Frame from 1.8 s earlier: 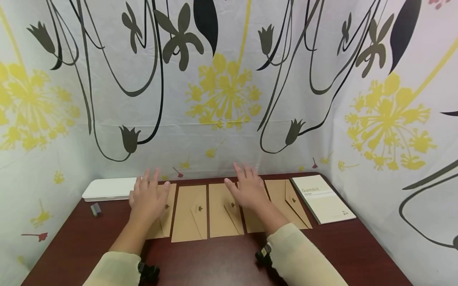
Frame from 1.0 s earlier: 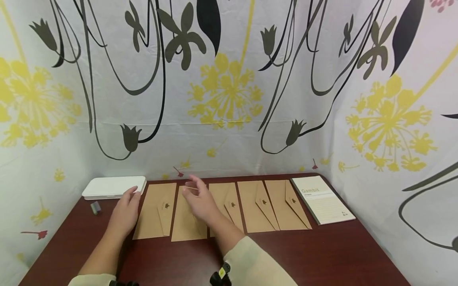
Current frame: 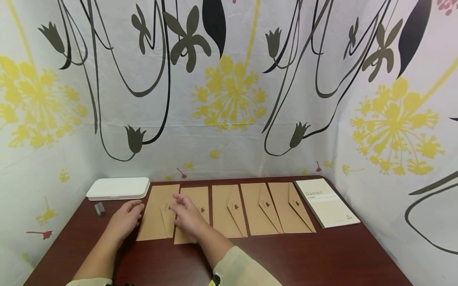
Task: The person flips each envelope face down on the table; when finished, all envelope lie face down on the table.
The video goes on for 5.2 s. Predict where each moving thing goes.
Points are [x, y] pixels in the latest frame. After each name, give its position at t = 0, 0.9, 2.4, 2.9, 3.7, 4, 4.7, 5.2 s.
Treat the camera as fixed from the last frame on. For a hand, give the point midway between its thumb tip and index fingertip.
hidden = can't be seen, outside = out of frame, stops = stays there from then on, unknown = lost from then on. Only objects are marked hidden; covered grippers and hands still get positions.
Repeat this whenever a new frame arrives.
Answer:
left hand: [146, 202] [161, 205] [143, 201] [142, 207] [160, 198] [174, 195] [189, 199] [188, 199]
right hand: [175, 198] [177, 198] [162, 213] [165, 210] [196, 195] [210, 191] [211, 194] [214, 193]

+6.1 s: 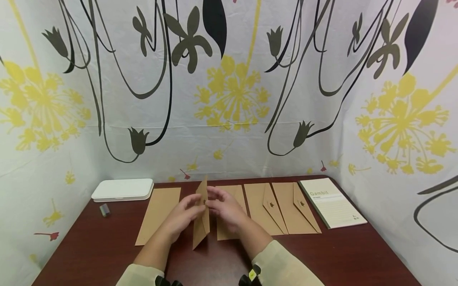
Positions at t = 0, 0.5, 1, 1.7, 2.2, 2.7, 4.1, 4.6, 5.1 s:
left hand: [207, 200] [208, 198] [198, 194] [184, 200] [185, 199] [206, 194] [226, 200] [230, 205] [241, 206]
right hand: [210, 194] [206, 194] [204, 200] [212, 196] [214, 193] [233, 189] [253, 195] [255, 194] [248, 198]

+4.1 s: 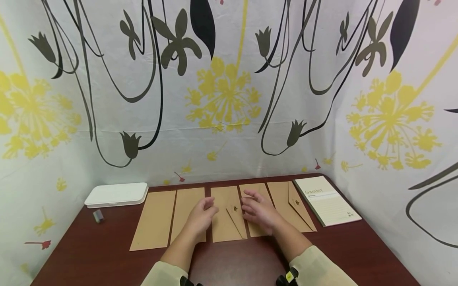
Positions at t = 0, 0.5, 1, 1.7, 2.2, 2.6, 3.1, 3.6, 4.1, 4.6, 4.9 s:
left hand: [220, 202] [225, 206] [235, 206] [238, 205] [223, 199] [215, 202] [212, 203] [216, 200] [239, 198] [255, 197] [257, 202]
right hand: [248, 195] [249, 195] [243, 199] [235, 199] [235, 200] [241, 195] [242, 194] [245, 191] [271, 188] [287, 187] [286, 188]

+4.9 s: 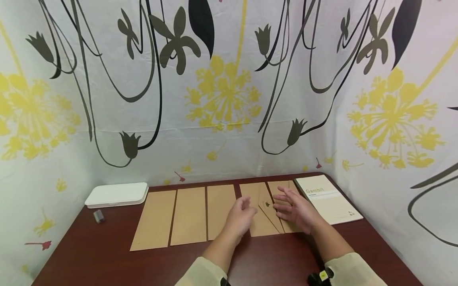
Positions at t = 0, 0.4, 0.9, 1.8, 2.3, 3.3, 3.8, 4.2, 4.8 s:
left hand: [257, 201] [255, 202] [256, 203] [269, 206] [264, 200] [250, 203] [248, 205] [263, 208] [284, 203]
right hand: [286, 187] [286, 187] [286, 190] [268, 197] [264, 200] [279, 193] [282, 191] [292, 185] [313, 181]

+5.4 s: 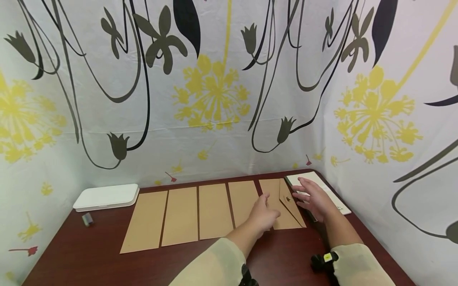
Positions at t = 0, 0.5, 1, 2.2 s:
left hand: [279, 203] [280, 203] [288, 200] [274, 198]
right hand: [304, 179] [302, 181] [291, 185] [294, 183]

